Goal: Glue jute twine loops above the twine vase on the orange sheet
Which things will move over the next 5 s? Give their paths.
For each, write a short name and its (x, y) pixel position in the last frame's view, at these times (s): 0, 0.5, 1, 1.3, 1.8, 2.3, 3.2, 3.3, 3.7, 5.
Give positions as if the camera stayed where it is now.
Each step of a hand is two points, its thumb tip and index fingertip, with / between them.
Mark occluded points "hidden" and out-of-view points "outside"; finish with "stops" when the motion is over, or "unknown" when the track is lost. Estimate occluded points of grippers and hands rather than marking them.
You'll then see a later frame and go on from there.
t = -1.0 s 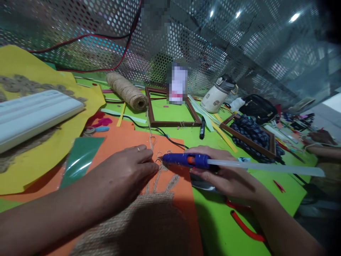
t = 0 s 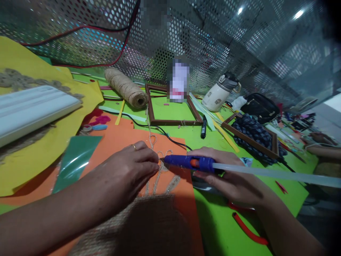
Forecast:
left hand: (157, 167)/(162, 176) (155, 167)/(163, 177) (155, 167)/(158, 173) (154, 165)/(157, 170) (155, 161)/(149, 169) (153, 160)/(151, 168) (154, 159)/(154, 166) (153, 160)/(151, 168) stops

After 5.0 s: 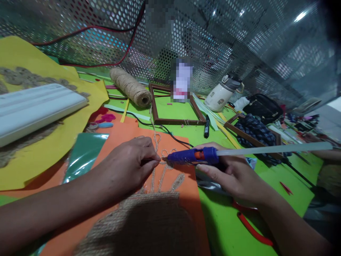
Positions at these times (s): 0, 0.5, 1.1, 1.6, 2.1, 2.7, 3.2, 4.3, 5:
right hand: (199, 167)/(191, 160) (201, 166)/(194, 162) (201, 165)/(196, 169) (200, 165)/(196, 167) (199, 166)/(193, 164) (199, 164)/(192, 162) (200, 167)/(194, 165) (203, 166)/(196, 161) (202, 163)/(195, 155)

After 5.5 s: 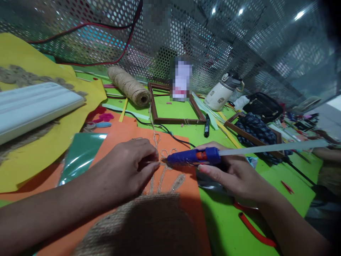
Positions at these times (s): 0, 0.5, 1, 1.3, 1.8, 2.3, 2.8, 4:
blue hot glue gun: (201, 156) (201, 157) (200, 156) (201, 157) (202, 154) (203, 155) (204, 156) (209, 157)

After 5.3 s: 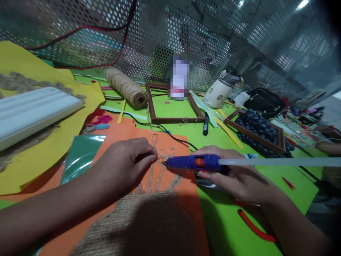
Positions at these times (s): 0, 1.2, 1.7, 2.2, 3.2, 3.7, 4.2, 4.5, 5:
blue hot glue gun: (200, 162) (195, 163) (194, 165) (192, 165) (208, 159) (199, 159) (198, 158) (196, 159) (205, 157)
strand of jute twine: (158, 156) (157, 154) (155, 153) (158, 148) (164, 160) (161, 161) stops
left hand: (156, 156)/(155, 162) (154, 154)/(160, 156) (154, 154)/(147, 161) (157, 141)/(150, 152) (162, 159)/(162, 165) (157, 162)/(153, 169) (155, 162)/(150, 167) (158, 163)/(152, 171) (158, 162)/(157, 170)
right hand: (201, 174)/(187, 167) (197, 173)/(186, 167) (198, 177)/(187, 174) (196, 178)/(191, 176) (212, 171)/(202, 164) (201, 172)/(196, 176) (199, 172)/(191, 168) (197, 171)/(188, 161) (203, 169)/(195, 159)

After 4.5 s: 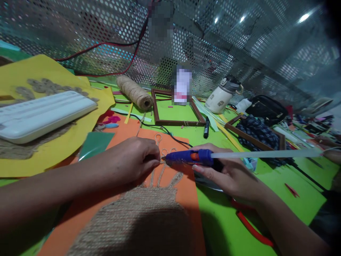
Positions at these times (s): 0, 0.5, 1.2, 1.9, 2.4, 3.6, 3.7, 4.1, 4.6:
blue hot glue gun: (194, 156) (203, 155) (199, 158) (199, 160) (201, 158) (199, 163) (199, 163) (201, 157) (199, 155)
left hand: (159, 161)/(154, 168) (159, 160)/(158, 168) (159, 159)/(158, 167) (158, 160)/(156, 165) (157, 156)/(151, 163) (160, 155)/(157, 160) stops
right hand: (195, 168)/(187, 159) (201, 166)/(193, 157) (199, 169)/(190, 161) (199, 171)/(191, 165) (200, 170)/(193, 161) (202, 174)/(191, 168) (201, 173)/(192, 169) (200, 168)/(193, 161) (199, 166)/(192, 155)

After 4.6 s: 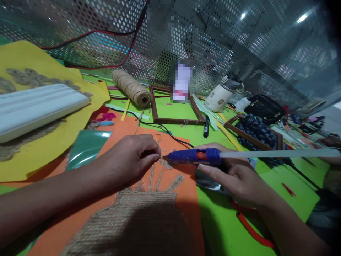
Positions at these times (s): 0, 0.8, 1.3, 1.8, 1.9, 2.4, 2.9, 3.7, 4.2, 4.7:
blue hot glue gun: (201, 156) (203, 157) (201, 157) (199, 159) (199, 158) (199, 159) (198, 167) (196, 167) (204, 161) (201, 160)
left hand: (158, 153)/(157, 161) (156, 154)/(156, 160) (159, 152)/(160, 157) (161, 152)/(165, 155) (160, 152)/(163, 157) (162, 152)/(164, 158) (163, 153)/(164, 159) (150, 147)/(150, 149) (160, 153)/(157, 160) (159, 157)/(154, 167)
right hand: (201, 168)/(193, 155) (202, 169)/(194, 159) (203, 170)/(194, 165) (200, 171)/(191, 162) (200, 171)/(190, 163) (200, 171)/(192, 164) (201, 180)/(190, 174) (202, 181)/(197, 181) (207, 175)/(198, 170) (203, 172)/(194, 164)

